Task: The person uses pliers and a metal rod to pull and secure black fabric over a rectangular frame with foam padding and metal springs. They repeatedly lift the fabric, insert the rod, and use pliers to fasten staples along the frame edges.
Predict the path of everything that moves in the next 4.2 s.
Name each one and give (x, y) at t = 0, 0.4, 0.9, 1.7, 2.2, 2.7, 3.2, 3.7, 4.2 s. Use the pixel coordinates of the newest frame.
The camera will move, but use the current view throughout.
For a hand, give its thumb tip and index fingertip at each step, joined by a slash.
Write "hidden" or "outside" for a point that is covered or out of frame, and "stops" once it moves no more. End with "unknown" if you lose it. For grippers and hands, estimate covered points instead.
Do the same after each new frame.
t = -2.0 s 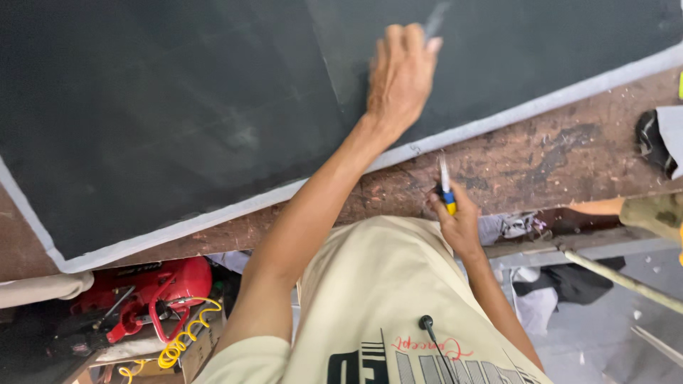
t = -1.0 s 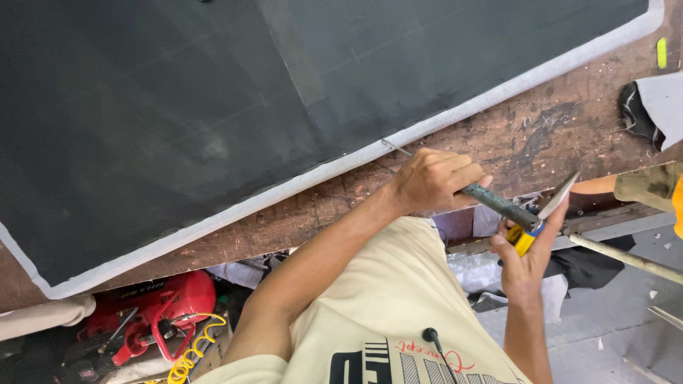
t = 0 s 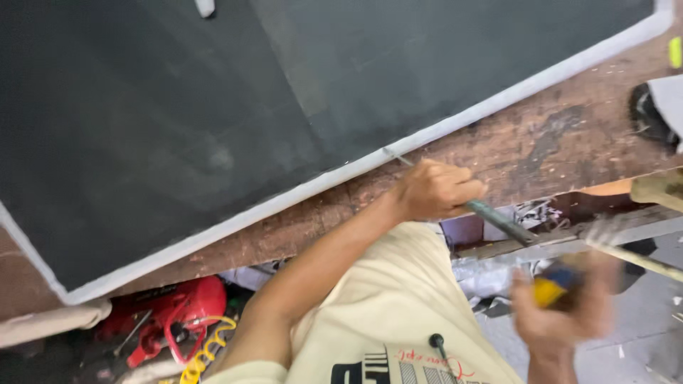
pliers with blue and yellow handles: (566, 269) (615, 244) (626, 255) (545, 240) (579, 243) outside (588, 286) (604, 257) (609, 254)
metal rod tool with thin tip: (462, 197) (427, 181) (478, 192) (470, 197) (464, 191) (464, 189) (465, 185) (426, 172) (463, 184)
left hand: (476, 195)/(463, 189) (435, 190)/(424, 189) (501, 200)/(484, 193) (493, 185)/(468, 187) (489, 183)/(463, 187) (477, 186)/(466, 187) (477, 187)/(468, 183) (438, 186)/(432, 186) (475, 188)/(464, 182)
right hand: (520, 271)/(585, 248) (545, 257)/(643, 246) (555, 264)/(659, 253) (504, 246)/(572, 220) (530, 252)/(619, 232) (524, 266)/(613, 239) (524, 277)/(629, 269) (533, 261)/(643, 256) (538, 255)/(650, 248)

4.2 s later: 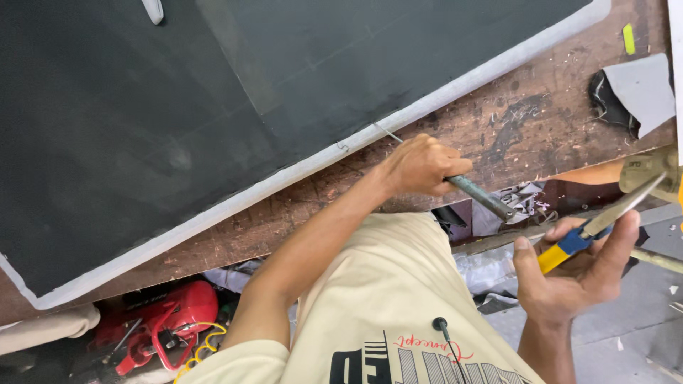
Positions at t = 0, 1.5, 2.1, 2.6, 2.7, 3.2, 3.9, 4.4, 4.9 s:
pliers with blue and yellow handles: (589, 231) (589, 224) (544, 263) (559, 208) (550, 213) (589, 217) (657, 326) (580, 220) (588, 204)
metal rod tool with thin tip: (446, 174) (430, 175) (434, 168) (405, 174) (410, 175) (455, 165) (465, 159) (419, 164) (435, 148)
left hand: (458, 177)/(446, 172) (438, 183)/(433, 179) (449, 167)/(430, 167) (409, 184)/(405, 182) (416, 186)/(409, 184) (474, 170)/(453, 164) (474, 160)/(460, 157) (424, 176)/(417, 176) (458, 153)/(459, 149)
right hand: (522, 239)/(626, 222) (527, 240)/(630, 209) (482, 240)/(545, 213) (507, 225)/(592, 202) (500, 225)/(581, 198) (525, 230)/(620, 212) (512, 236)/(592, 193) (521, 236)/(615, 208) (555, 221)/(589, 182)

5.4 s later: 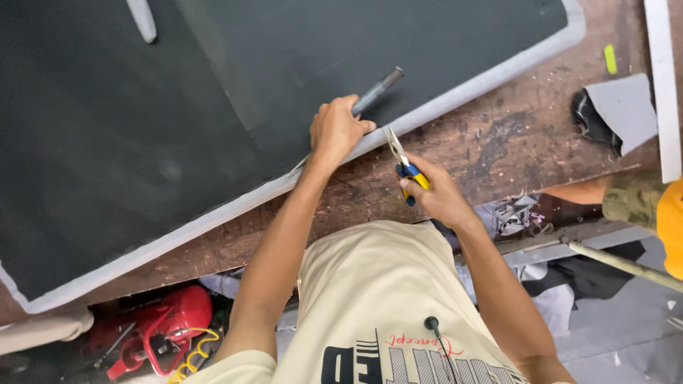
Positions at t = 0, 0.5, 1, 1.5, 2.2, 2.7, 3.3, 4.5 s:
pliers with blue and yellow handles: (404, 165) (403, 158) (402, 160) (401, 162) (414, 168) (426, 169) (443, 144) (384, 179)
metal rod tool with thin tip: (350, 115) (352, 115) (354, 115) (354, 116) (354, 115) (367, 113) (366, 112) (313, 96)
left hand: (375, 125)/(359, 118) (375, 126)/(361, 119) (375, 127)/(361, 120) (373, 127)/(361, 118) (374, 130)/(361, 117) (395, 120)/(373, 115) (394, 118)/(373, 106) (339, 92)/(318, 103)
right hand: (400, 184)/(398, 153) (404, 178)/(399, 150) (400, 180)/(398, 150) (398, 179)/(396, 148) (406, 179)/(403, 158) (423, 190)/(421, 176) (438, 161)/(440, 135) (387, 199)/(380, 169)

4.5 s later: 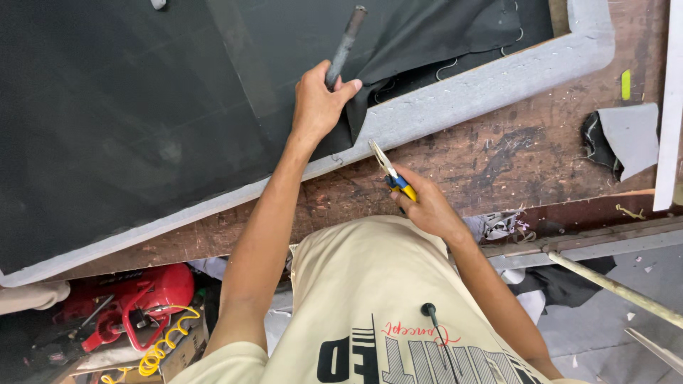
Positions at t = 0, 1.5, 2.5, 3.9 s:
pliers with blue and yellow handles: (393, 176) (395, 173) (397, 157) (424, 127)
metal rod tool with thin tip: (330, 83) (399, 65) (330, 24) outside
black fabric cover: (219, 101) (229, 96) (229, 77) (232, 38)
left hand: (358, 82)/(334, 92) (409, 68)/(408, 47) (351, 20)/(329, 24) outside
right hand: (393, 196)/(390, 166) (395, 195)/(393, 164) (398, 173)/(391, 155) (417, 143)/(415, 127)

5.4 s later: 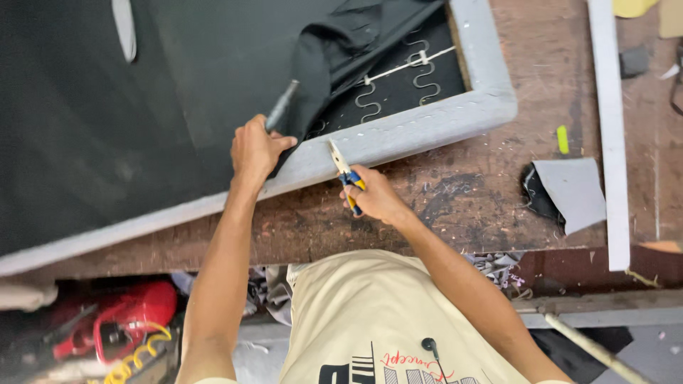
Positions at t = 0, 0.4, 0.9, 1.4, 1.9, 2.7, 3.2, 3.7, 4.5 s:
pliers with blue and yellow handles: (346, 176) (345, 179) (343, 178) (340, 178) (340, 178) (340, 180) (523, 76) (520, 107) (510, 147)
metal rod tool with thin tip: (265, 130) (239, 137) (283, 93) (296, 70) (263, 46) (249, 54) (308, 143) (307, 149) (351, 141)
black fabric cover: (171, 112) (169, 116) (175, 107) (171, 104) (169, 92) (177, 108) (177, 104) (203, 103) (255, 112)
gray padded frame with springs: (213, 119) (213, 119) (213, 119) (213, 119) (213, 119) (213, 119) (225, 113) (253, 115) (285, 130)
left hand: (293, 140)/(273, 135) (257, 134)/(246, 140) (316, 91)/(292, 89) (326, 74)/(302, 73) (280, 46)/(276, 36) (274, 57)/(256, 58) (329, 136)/(314, 137) (331, 145)/(319, 145) (375, 142)/(360, 127)
right hand: (346, 188)/(340, 176) (344, 191)/(339, 181) (341, 190)/(336, 180) (340, 192)/(334, 179) (340, 190)/(335, 179) (339, 193)/(334, 183) (506, 86)/(517, 73) (501, 118)/(516, 107) (494, 155)/(508, 144)

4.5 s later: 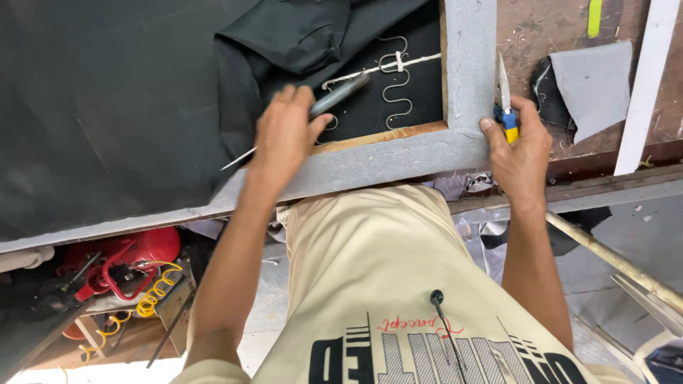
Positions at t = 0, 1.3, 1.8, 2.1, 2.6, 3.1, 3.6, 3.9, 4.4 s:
pliers with blue and yellow handles: (506, 109) (502, 110) (495, 98) (491, 46) (476, 32) (473, 36) (461, 42) (458, 50) (465, 42)
metal rod tool with thin tip: (301, 118) (322, 115) (311, 119) (291, 134) stops
black fabric cover: (155, 107) (139, 97) (139, 97) (149, 72) (163, 44) (157, 39) (153, 64) (117, 80) (98, 68)
gray padded frame with springs: (213, 112) (205, 107) (195, 80) stops
left hand: (331, 120)/(308, 102) (343, 110)/(355, 118) (388, 73)/(381, 34) outside (436, 8)/(424, 8) (435, 11)/(421, 15) (418, 14)/(406, 12) outside (351, 20)/(340, 19)
right hand: (484, 119)/(503, 103) (482, 122)/(499, 103) (480, 120)/(490, 102) (480, 71)/(484, 57) (464, 50)/(469, 54) (466, 41)/(478, 61) (452, 60)/(459, 49) (463, 69)/(456, 41) (453, 56)/(463, 41)

